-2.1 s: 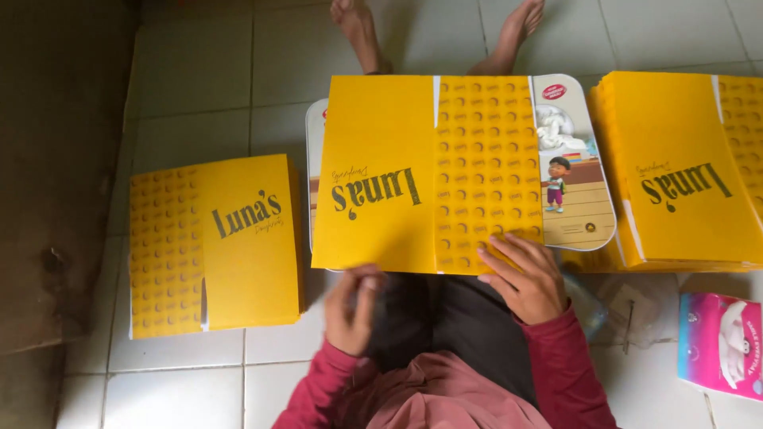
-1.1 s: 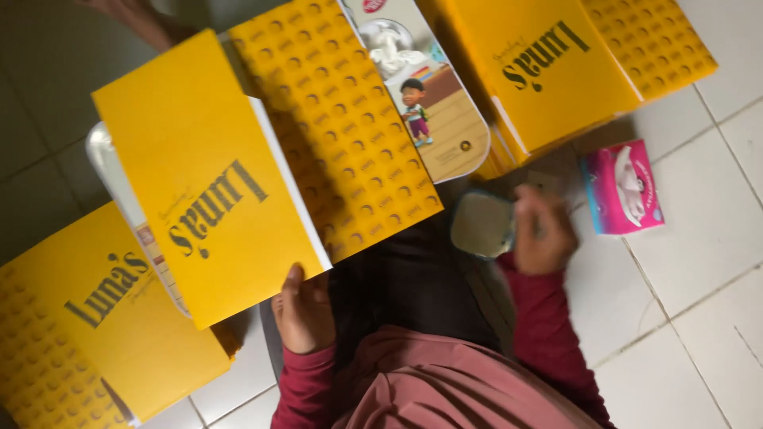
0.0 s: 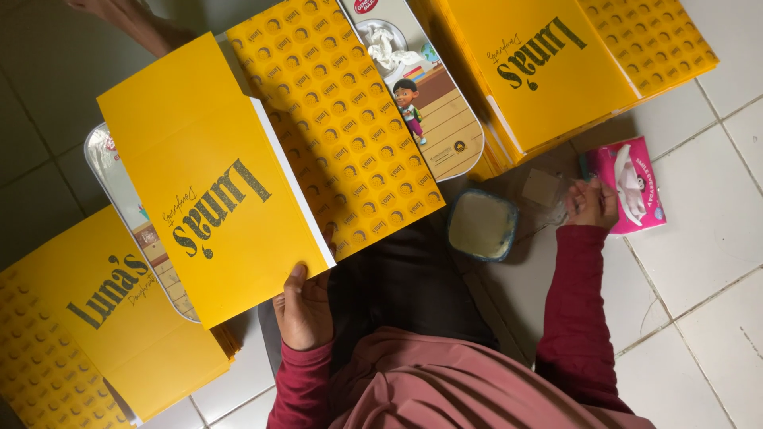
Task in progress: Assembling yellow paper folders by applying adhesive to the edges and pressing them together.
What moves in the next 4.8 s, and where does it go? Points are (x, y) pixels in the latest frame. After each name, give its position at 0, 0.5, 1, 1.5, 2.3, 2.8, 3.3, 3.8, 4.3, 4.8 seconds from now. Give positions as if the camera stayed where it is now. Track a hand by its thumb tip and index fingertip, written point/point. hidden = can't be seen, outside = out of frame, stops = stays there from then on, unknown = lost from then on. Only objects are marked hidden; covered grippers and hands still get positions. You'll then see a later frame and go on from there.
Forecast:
yellow Luna's paper folder: (269, 161) (273, 162) (272, 162) (279, 164) (285, 166) (286, 164) stops
thin glue applicator stick: (565, 198) (484, 216) (492, 210) (473, 240) (376, 263) (347, 229) (350, 256) (360, 277) (347, 265) (347, 260)
left hand: (301, 274)/(292, 250) (301, 275)/(295, 255) (300, 276)/(295, 259) (311, 271)/(296, 254) (335, 282)/(337, 270) (341, 284)/(336, 265) (341, 284)/(336, 264) (335, 281)/(340, 274) (341, 282)/(335, 262) (342, 283)/(337, 261)
right hand: (594, 185)/(595, 184) (489, 220)/(490, 213) (508, 205)/(510, 204) (483, 229)/(482, 228) (394, 267)/(396, 255) (363, 228)/(352, 223) (362, 250)/(351, 251) (370, 273)/(368, 266) (362, 257)/(348, 260) (361, 252)/(348, 253)

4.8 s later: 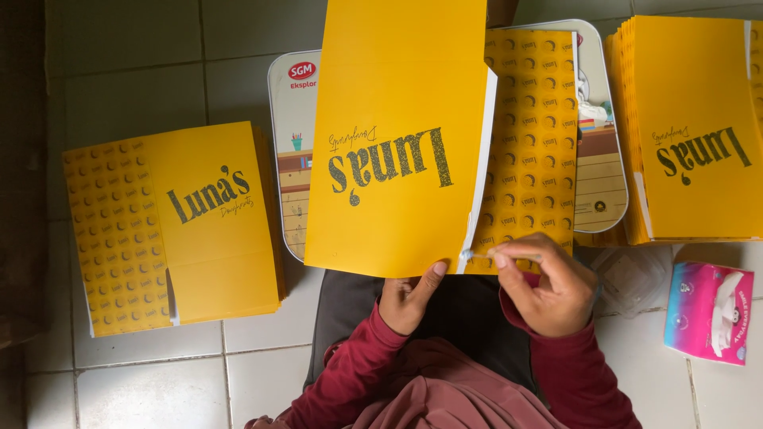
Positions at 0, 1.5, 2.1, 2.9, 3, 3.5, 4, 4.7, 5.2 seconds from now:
thin glue applicator stick: (482, 254) (501, 216) (526, 128) (540, 97) (540, 94) (531, 135) (532, 120) (542, 110) (527, 163)
left hand: (442, 274)/(446, 252) (438, 276)/(444, 258) (441, 274)/(445, 272) stops
right hand: (504, 252)/(497, 248) (522, 212)/(514, 211) (544, 127)/(552, 122) (559, 99)/(568, 91) (559, 99)/(566, 90) (551, 137)/(560, 128) (552, 122)/(559, 112) (564, 113)/(572, 106) (546, 170)/(554, 160)

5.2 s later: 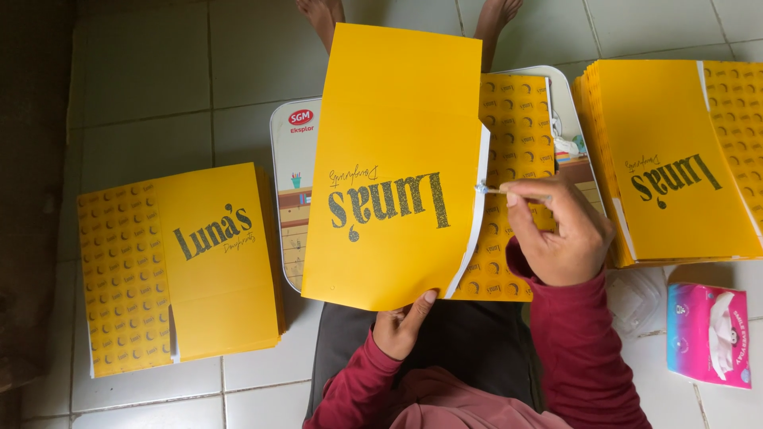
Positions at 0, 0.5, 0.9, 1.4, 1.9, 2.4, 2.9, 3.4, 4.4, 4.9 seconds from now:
thin glue applicator stick: (495, 191) (484, 244) (478, 263) (471, 281) (460, 295) (467, 286) (491, 178) (494, 131) (635, 323) (623, 310)
left hand: (431, 298)/(436, 297) (432, 298)/(436, 297) (431, 299)/(436, 297) (431, 298)/(437, 294) (430, 298)/(435, 292) (428, 298)/(433, 295) (429, 297)/(433, 295) (427, 295)/(431, 292) (399, 291)/(389, 262) (403, 286)/(395, 257)
right hand: (513, 196)/(517, 187) (500, 252)/(508, 242) (492, 271)/(498, 263) (479, 288)/(482, 280) (468, 303)/(468, 295) (480, 289)/(481, 283) (508, 177)/(512, 170) (509, 132)/(513, 124) (644, 319)/(651, 315) (643, 318)/(648, 309)

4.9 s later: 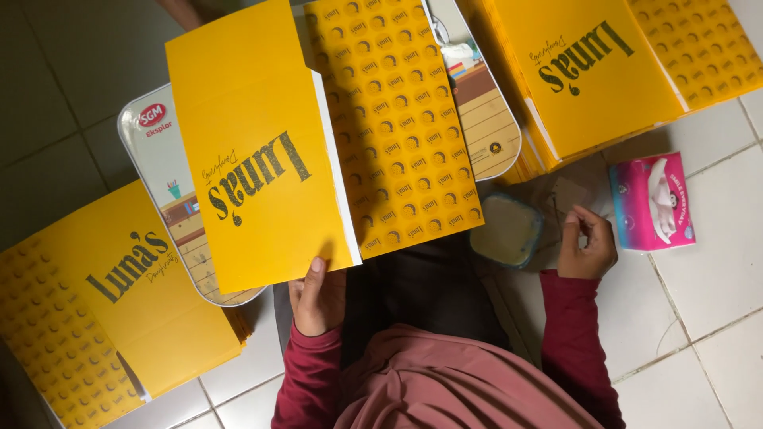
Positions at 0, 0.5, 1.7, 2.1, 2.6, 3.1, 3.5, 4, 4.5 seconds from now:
yellow Luna's paper folder: (324, 141) (321, 135) (273, 156) (267, 152) (273, 148) stops
crumpled white tissue: (457, 54) (457, 54) (446, 29) (469, 58) (344, 106) outside (438, 47) (424, 33) outside
left hand: (322, 263)/(306, 236) (337, 263)/(313, 236) (301, 266)/(310, 253) (312, 259)/(321, 251) (324, 262)/(317, 241) (327, 260)/(315, 235) (324, 260)/(312, 235) (314, 257)/(318, 245) (313, 257)/(317, 247)
right hand: (574, 217)/(577, 207) (518, 154)/(522, 144) (438, 35)/(439, 23) (466, 42)/(484, 23) (319, 110)/(301, 101) outside (433, 35)/(437, 33) (428, 17)/(432, 11) outside

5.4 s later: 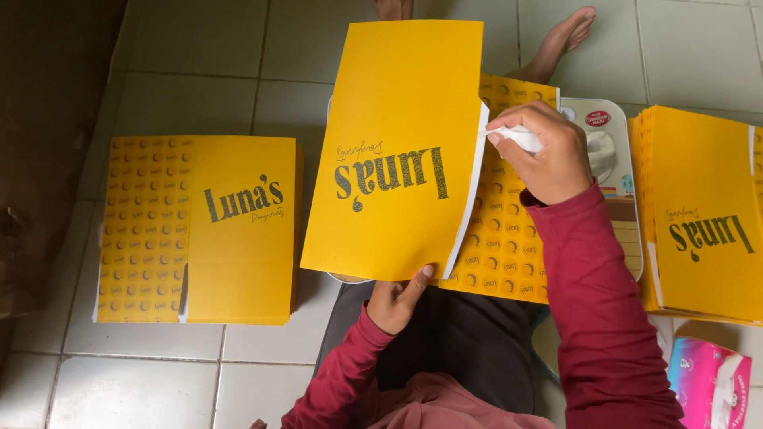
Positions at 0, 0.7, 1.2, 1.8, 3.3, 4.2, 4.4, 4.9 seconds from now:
crumpled white tissue: (517, 138) (485, 145) (484, 180) (476, 214) (448, 276) (674, 180) (635, 147) (575, 158)
right hand: (497, 130)/(494, 124) (484, 141)/(458, 103) (486, 171)/(462, 125) (481, 202)/(454, 169) (459, 261)/(433, 251) (647, 179)/(673, 165) (614, 155)/(640, 129) (587, 177)/(575, 150)

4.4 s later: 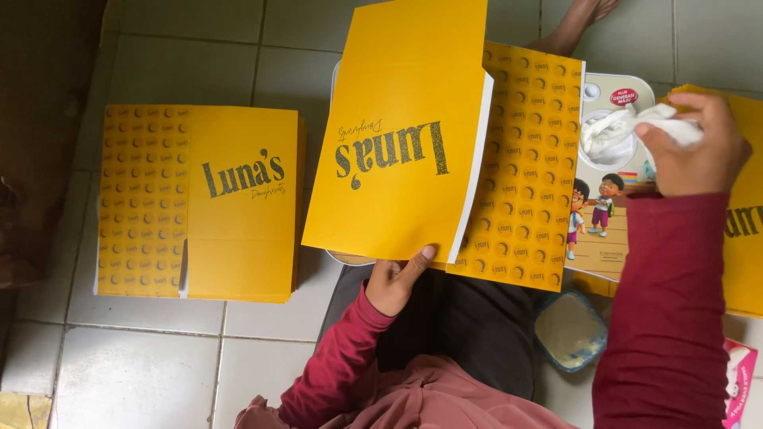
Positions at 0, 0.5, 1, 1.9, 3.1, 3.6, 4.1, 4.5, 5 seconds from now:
crumpled white tissue: (670, 126) (599, 138) (611, 146) stops
left hand: (429, 254)/(437, 245) (429, 251)/(437, 241) (432, 254)/(436, 240) (434, 252)/(422, 220) (447, 255)/(444, 232) stops
right hand: (644, 135)/(676, 106) (610, 158)/(599, 128) (620, 203)/(627, 187) (526, 277)/(532, 262) (498, 272)/(522, 250) (497, 271)/(523, 248) (498, 272)/(524, 248) (496, 272)/(521, 251) (486, 289)/(484, 283)

